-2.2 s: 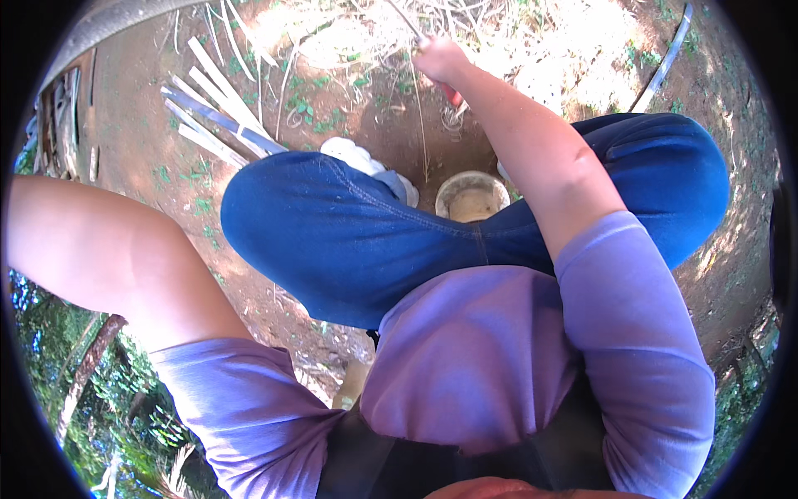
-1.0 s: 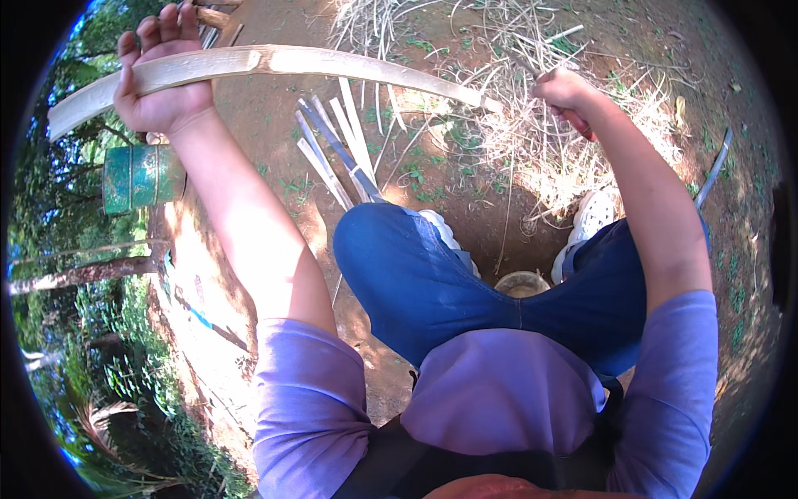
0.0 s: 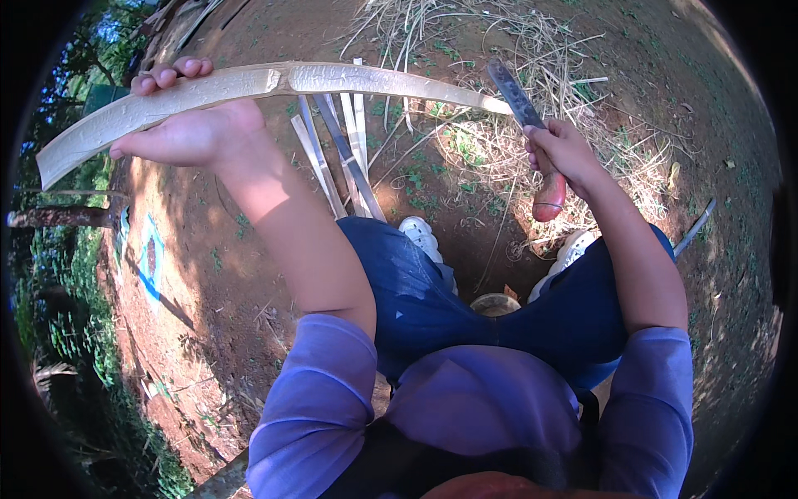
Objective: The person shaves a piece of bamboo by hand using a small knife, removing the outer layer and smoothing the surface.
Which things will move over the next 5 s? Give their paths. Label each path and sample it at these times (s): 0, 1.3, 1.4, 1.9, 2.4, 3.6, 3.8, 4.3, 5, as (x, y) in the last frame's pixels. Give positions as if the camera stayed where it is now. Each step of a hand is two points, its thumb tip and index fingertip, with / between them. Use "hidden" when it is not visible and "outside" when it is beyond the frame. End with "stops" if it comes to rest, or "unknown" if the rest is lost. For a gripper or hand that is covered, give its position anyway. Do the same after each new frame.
long bamboo strip with dark outer skin: (318, 77) (345, 73) (345, 73) (347, 70) (351, 70) (350, 68) (338, 65) (336, 55) (352, 65)
knife with reddish wooden handle: (531, 122) (522, 150) (522, 151) (516, 165) (511, 174) (497, 181) (492, 182) (492, 179) (527, 157)
left hand: (105, 175)/(143, 101) (121, 159)/(172, 75) (122, 158)/(173, 75) (119, 155)/(172, 69) (114, 155)/(173, 63) (111, 152)/(174, 59) (112, 154)/(175, 57) (112, 144)/(183, 46) (119, 145)/(176, 59)
right hand: (523, 130)/(524, 137) (513, 154)/(519, 161) (512, 155)/(517, 162) (505, 168)/(506, 160) (502, 180)/(504, 176) (496, 200)/(489, 155) (493, 205)/(488, 154) (492, 203)/(485, 144) (520, 164)/(522, 160)

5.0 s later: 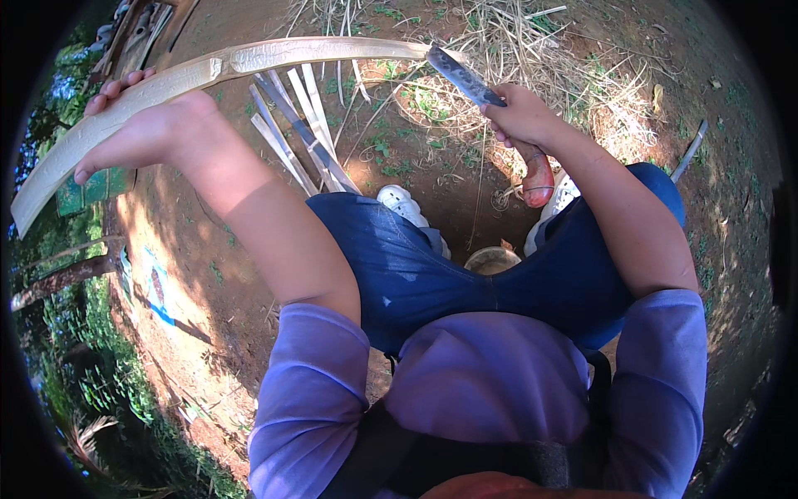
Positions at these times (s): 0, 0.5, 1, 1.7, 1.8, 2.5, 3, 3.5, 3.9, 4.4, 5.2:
long bamboo strip with dark outer skin: (268, 54) (271, 56) (285, 48) (289, 45) (285, 45) (324, 34) (270, 44) (243, 67) (233, 77) (230, 85) outside
knife with reddish wooden handle: (491, 100) (480, 104) (475, 117) (470, 143) (464, 149) (457, 149) (527, 77) (521, 115) (500, 167) (517, 155) hidden
left hand: (78, 202)/(104, 111) (80, 210)/(106, 110) (74, 211)/(101, 104) (65, 222)/(93, 106) (65, 219)/(91, 109) (65, 214)/(94, 101) (80, 159)/(114, 85) (78, 105)/(101, 75) (83, 113)/(101, 93) (89, 202)/(94, 174) (183, 92)/(196, 67)
right hand: (484, 108)/(487, 104) (469, 112)/(471, 116) (462, 127)/(465, 130) (457, 161)/(450, 126) (453, 167)/(444, 126) (458, 167)/(421, 109) (519, 89)/(517, 78) (528, 137)/(529, 112) (514, 188)/(514, 159) (536, 199)/(537, 158) outside

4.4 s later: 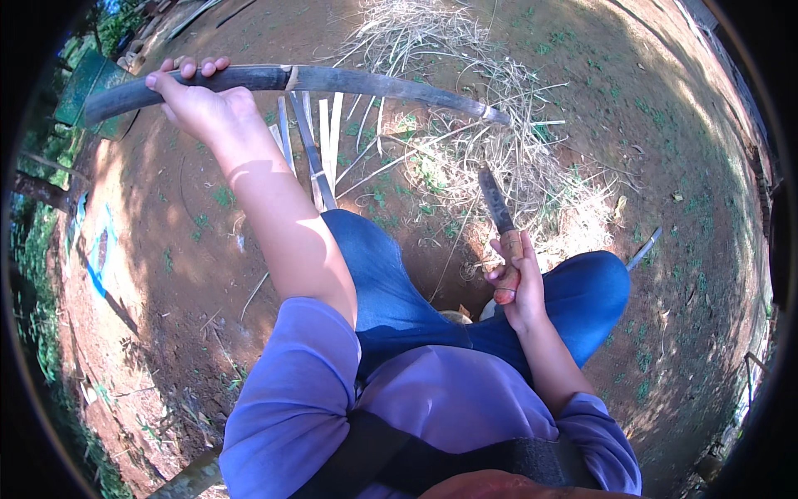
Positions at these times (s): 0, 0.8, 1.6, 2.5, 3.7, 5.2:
long bamboo strip with dark outer skin: (327, 79) (529, 66) (621, 92) (469, 22) (412, 54) (392, 60)
knife with reddish wooden handle: (505, 226) (648, 98) (630, 112) (555, 99) (449, 128) (459, 156)
left hand: (144, 88)/(167, 66) (266, 61)/(298, 47) (469, 44)/(447, 38) outside outside outside
right hand: (514, 261)/(518, 233) (634, 109)/(619, 109) (608, 96)/(607, 101) (541, 115)/(542, 111) (428, 158)/(448, 169) (441, 177)/(459, 193)

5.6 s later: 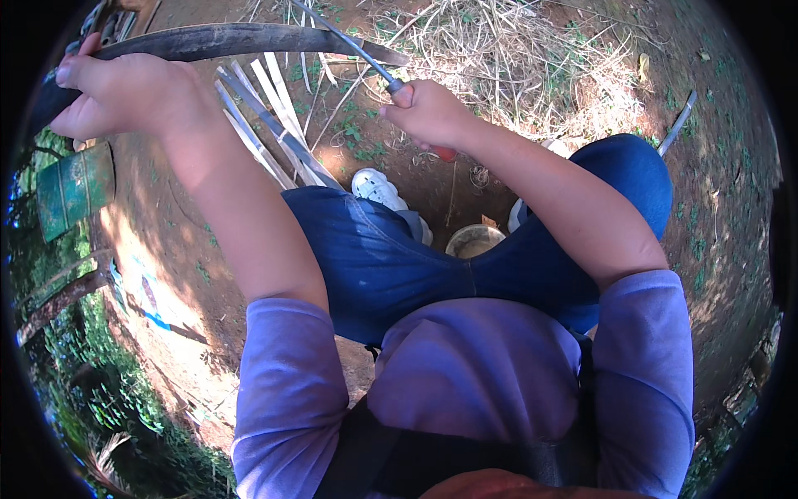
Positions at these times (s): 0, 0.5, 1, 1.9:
long bamboo strip with dark outer skin: (218, 39) (206, 53) (205, 48) (224, 20)
knife with reddish wooden handle: (390, 81) (404, 70) (465, 94) (450, 100)
right hand: (384, 112)/(407, 122) (393, 98)/(421, 105) (462, 111)/(471, 114) (444, 120)/(461, 130)

